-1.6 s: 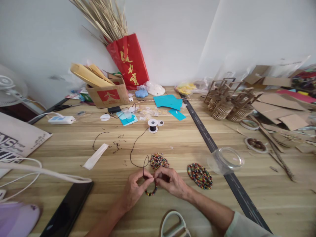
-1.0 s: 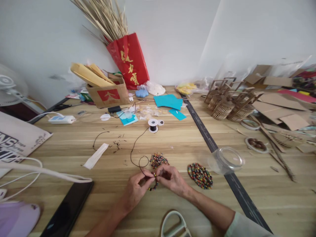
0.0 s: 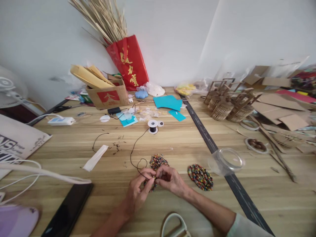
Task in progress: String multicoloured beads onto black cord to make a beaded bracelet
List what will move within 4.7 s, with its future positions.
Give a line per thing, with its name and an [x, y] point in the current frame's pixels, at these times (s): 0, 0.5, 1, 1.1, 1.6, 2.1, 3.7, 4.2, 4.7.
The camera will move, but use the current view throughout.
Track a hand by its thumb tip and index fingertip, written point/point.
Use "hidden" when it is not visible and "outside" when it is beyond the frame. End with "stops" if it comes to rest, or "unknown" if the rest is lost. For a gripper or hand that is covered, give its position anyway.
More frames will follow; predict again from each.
multicoloured beaded bracelet: [153, 182] [150, 185] [150, 186] [150, 185] [149, 189] [152, 184] [148, 172] [147, 171] [135, 172]
white-handled scissors: [173, 229] [173, 229] [173, 229] [173, 229] [173, 229] [173, 229] outside outside [157, 185]
left hand: [153, 178]/[153, 184] [151, 174]/[151, 179] [152, 176]/[148, 183] [153, 176]/[148, 182] [153, 172]/[149, 181] [147, 170]/[151, 175] [145, 171]/[142, 166] [144, 172]/[142, 166] [136, 166]/[136, 161]
right hand: [154, 182]/[157, 180] [154, 180]/[155, 180] [157, 182]/[158, 188] [158, 183]/[158, 188] [156, 189]/[155, 195] [157, 183]/[159, 190] outside outside [164, 200]/[151, 178]

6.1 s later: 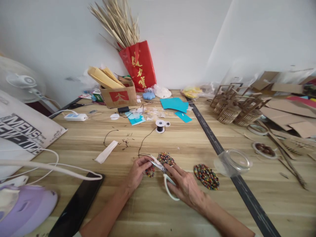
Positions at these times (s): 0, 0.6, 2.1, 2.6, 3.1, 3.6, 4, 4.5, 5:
multicoloured beaded bracelet: [150, 170] [151, 171] [160, 177] [163, 177] [163, 179] [162, 181] [161, 178] [164, 178] [164, 178]
white-handled scissors: [166, 174] [166, 175] [170, 174] [172, 170] [171, 173] [171, 172] [173, 170] [172, 178] [169, 179]
left hand: [153, 163]/[153, 162] [155, 165]/[154, 164] [160, 174]/[158, 172] [162, 174]/[160, 172] [161, 176]/[158, 176] [161, 176]/[160, 176] [160, 173]/[159, 177] [162, 176]/[159, 179] [162, 178]/[160, 180]
right hand: [169, 181]/[163, 166] [167, 182]/[161, 168] [163, 182]/[165, 167] [167, 178]/[167, 164] [165, 182]/[165, 166] [164, 180]/[165, 165] [167, 176]/[168, 162] [163, 184]/[166, 167] [164, 183]/[163, 172]

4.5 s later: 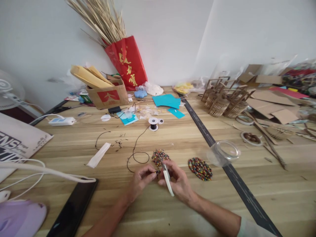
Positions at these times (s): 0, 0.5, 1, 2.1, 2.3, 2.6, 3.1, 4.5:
multicoloured beaded bracelet: [159, 175] [159, 176] [159, 174] [154, 181] [154, 181] [151, 177] [144, 172] [147, 172]
left hand: [156, 174]/[155, 177] [157, 176]/[156, 177] [159, 177]/[156, 178] [158, 176]/[156, 178] [157, 175]/[156, 177] [154, 171]/[154, 173] [148, 163]/[147, 164] [150, 165]/[149, 165]
right hand: [158, 182]/[161, 165] [159, 180]/[158, 169] [161, 178]/[159, 168] [161, 175]/[160, 165] [161, 175]/[160, 164] [160, 176]/[160, 165] [163, 178]/[157, 165] [162, 177]/[156, 165]

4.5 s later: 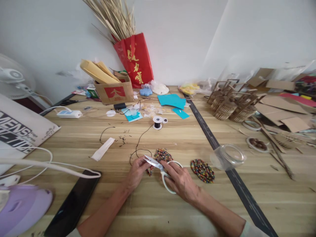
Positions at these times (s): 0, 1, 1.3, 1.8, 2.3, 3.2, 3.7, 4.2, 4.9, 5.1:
multicoloured beaded bracelet: [150, 169] [149, 167] [149, 169] [149, 170] [149, 170] [149, 164] [144, 158] [147, 164] [157, 169] [161, 171]
white-handled scissors: [165, 171] [166, 174] [165, 175] [165, 176] [166, 176] [166, 171] [164, 191] [158, 198] [161, 196] [161, 196]
left hand: [153, 162]/[152, 162] [150, 161]/[149, 160] [150, 162]/[149, 161] [150, 163]/[149, 162] [150, 163]/[149, 163] [149, 159]/[148, 158] [142, 154]/[140, 152] [145, 160]/[146, 158] [154, 169]/[154, 165] [157, 170]/[156, 167]
right hand: [165, 175]/[159, 162] [160, 179]/[158, 168] [159, 182]/[158, 172] [160, 182]/[157, 171] [161, 182]/[160, 176] [162, 177]/[160, 163] [167, 197]/[161, 191] [162, 205]/[159, 199] [163, 165]/[162, 166] [167, 163]/[165, 165]

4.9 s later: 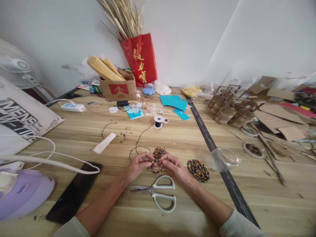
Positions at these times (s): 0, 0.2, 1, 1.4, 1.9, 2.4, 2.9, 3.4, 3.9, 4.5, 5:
multicoloured beaded bracelet: [156, 165] [160, 167] [165, 166] [165, 166] [165, 165] [165, 165] [164, 165] [164, 165] [165, 165] [160, 164] [157, 166]
small black cord offcut: hidden hidden hidden [148, 166] [148, 168] [149, 167] [149, 166] [127, 138] hidden hidden hidden
left hand: [153, 165]/[153, 161] [155, 166]/[155, 163] [141, 167]/[142, 172] [147, 165]/[148, 169] [147, 167]/[150, 168] [150, 165]/[148, 169] [149, 165]/[148, 170] [127, 139]/[128, 137] [151, 154]/[154, 155] [159, 162]/[158, 164] [156, 161]/[156, 162]
right hand: [162, 161]/[161, 163] [166, 160]/[164, 162] [170, 159]/[168, 160] [170, 159]/[168, 160] [169, 159]/[167, 161] [169, 159]/[167, 160] [169, 159]/[167, 160] [169, 159]/[167, 160] [168, 160]/[165, 159] [166, 160]/[163, 160] [161, 165]/[160, 162]

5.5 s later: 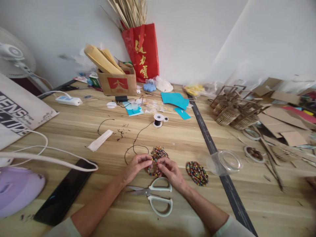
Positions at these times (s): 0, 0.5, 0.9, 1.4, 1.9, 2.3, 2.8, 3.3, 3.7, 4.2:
left hand: [153, 162]/[153, 163] [155, 164]/[154, 165] [155, 163]/[153, 164] [155, 163]/[153, 163] [154, 162]/[153, 162] [153, 160]/[155, 162] [157, 168]/[156, 166] [154, 161]/[153, 165] [156, 164]/[154, 169] [156, 165]/[154, 168]

